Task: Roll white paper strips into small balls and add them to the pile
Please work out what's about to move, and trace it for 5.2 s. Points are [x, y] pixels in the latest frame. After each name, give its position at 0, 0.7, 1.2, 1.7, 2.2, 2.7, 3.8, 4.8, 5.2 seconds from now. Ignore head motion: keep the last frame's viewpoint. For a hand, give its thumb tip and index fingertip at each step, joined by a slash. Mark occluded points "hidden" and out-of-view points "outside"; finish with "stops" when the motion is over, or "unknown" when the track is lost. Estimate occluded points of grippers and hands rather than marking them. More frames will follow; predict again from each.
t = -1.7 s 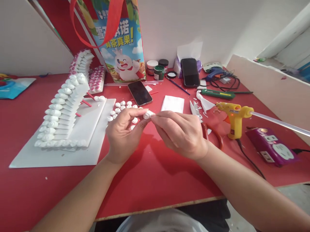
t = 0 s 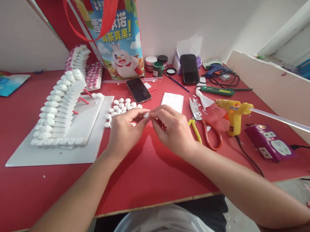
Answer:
small white paper ball: [147, 115] [146, 115] [128, 112] [152, 120] [153, 123] [153, 121] [154, 117] [158, 117] [162, 99]
yellow hot glue gun: [235, 112] [235, 112] [235, 112] [235, 112] [235, 112] [235, 112] [235, 112] [244, 109] [217, 93]
left hand: [151, 117]/[151, 114] [153, 117]/[151, 114] [134, 113]/[134, 121] [162, 125]/[153, 121] [157, 122]/[154, 126] [156, 122]/[155, 126] [154, 119]/[156, 119] [159, 119]/[160, 118] [167, 96]/[164, 103]
right hand: [155, 117]/[150, 121] [159, 120]/[148, 118] [169, 107]/[162, 104] [156, 118]/[156, 120] [150, 124]/[158, 124] [147, 122]/[157, 125] [206, 133]/[229, 147] [229, 109]/[227, 119] [207, 93]/[200, 105]

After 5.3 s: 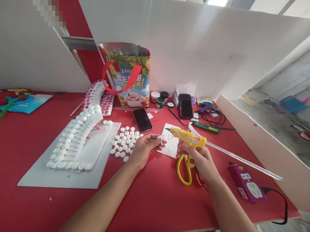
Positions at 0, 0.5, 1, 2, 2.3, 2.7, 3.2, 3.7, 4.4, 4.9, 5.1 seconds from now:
yellow hot glue gun: [189, 140] [181, 143] [180, 144] [180, 143] [180, 144] [183, 143] [181, 144] [184, 143] [180, 145] [181, 145] [192, 142]
left hand: [163, 138]/[161, 139] [159, 135]/[157, 134] [161, 136]/[158, 134] [159, 136]/[157, 134] [159, 136]/[157, 134] [159, 136]/[157, 134] [160, 137]/[158, 135] [159, 136]/[157, 134] [161, 138]/[159, 136] [159, 137]/[156, 135] [159, 137]/[156, 135]
right hand: [183, 144]/[180, 150] [174, 146]/[176, 157] [173, 147]/[176, 159] [174, 146]/[177, 159] [174, 147]/[177, 159] [176, 146]/[180, 159] [174, 146]/[179, 159] [176, 147]/[181, 159] [173, 149]/[180, 160] [175, 148]/[182, 160] [184, 145]/[188, 154]

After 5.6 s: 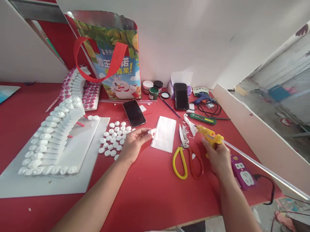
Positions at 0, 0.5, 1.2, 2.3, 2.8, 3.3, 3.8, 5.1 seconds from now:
right hand: [201, 139]/[209, 147] [204, 154]/[215, 146] [164, 133]/[162, 129] [156, 134]/[158, 136] [158, 136]/[158, 137] [158, 138]/[154, 138] [154, 143]/[149, 134] [157, 144]/[149, 131]

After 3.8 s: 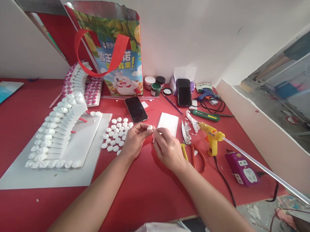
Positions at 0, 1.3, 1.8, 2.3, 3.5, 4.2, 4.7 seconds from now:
small white paper ball: [151, 128] [153, 131] [152, 130] [153, 131] [151, 129] [151, 130] [156, 134]
scissors with yellow and red handles: [188, 142] [188, 142] [188, 142] [188, 142] [188, 142] [189, 144] [178, 152]
left hand: [156, 131]/[149, 128] [157, 132]/[154, 129] [154, 130]/[152, 128] [155, 131]/[152, 129] [153, 127]/[149, 129] [152, 129]/[151, 129] [157, 136]/[156, 132]
right hand: [157, 139]/[152, 130] [159, 140]/[152, 127] [164, 136]/[154, 127] [161, 135]/[155, 131] [181, 144]/[187, 141] [191, 156]/[192, 149] [164, 166]/[177, 144]

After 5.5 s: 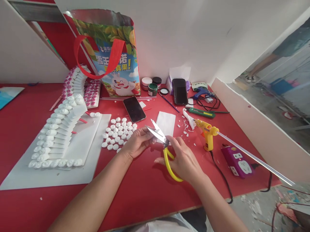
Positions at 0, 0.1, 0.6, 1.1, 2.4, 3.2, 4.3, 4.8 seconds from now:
scissors with yellow and red handles: [166, 142] [166, 143] [166, 144] [170, 145] [182, 140] [187, 138] [170, 145] [171, 145]
right hand: [156, 156]/[164, 140] [157, 155]/[164, 140] [162, 150]/[164, 141] [165, 148]/[168, 143] [176, 144]/[180, 143] [189, 152]/[190, 144] [164, 154]/[170, 146] [169, 151]/[172, 146]

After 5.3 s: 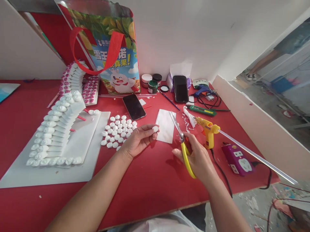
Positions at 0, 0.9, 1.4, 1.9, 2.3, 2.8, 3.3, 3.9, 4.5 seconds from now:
small white paper ball: [155, 129] [156, 132] [157, 131] [156, 130] [156, 130] [157, 131] [157, 130] [161, 134] [162, 136]
scissors with yellow and red handles: [182, 137] [171, 142] [177, 138] [172, 142] [171, 142] [177, 140] [188, 138] [185, 139] [185, 139]
left hand: [156, 131]/[156, 128] [158, 132]/[157, 132] [157, 131]/[157, 129] [157, 131]/[155, 128] [157, 131]/[154, 129] [157, 131]/[157, 129] [157, 131]/[156, 128] [162, 137]/[163, 133] [162, 137]/[165, 135]
right hand: [173, 148]/[180, 137] [161, 153]/[170, 141] [170, 144]/[175, 142] [160, 154]/[170, 138] [161, 153]/[170, 140] [171, 145]/[177, 141] [187, 147]/[192, 146] [161, 137]/[162, 139] [163, 137]/[164, 140]

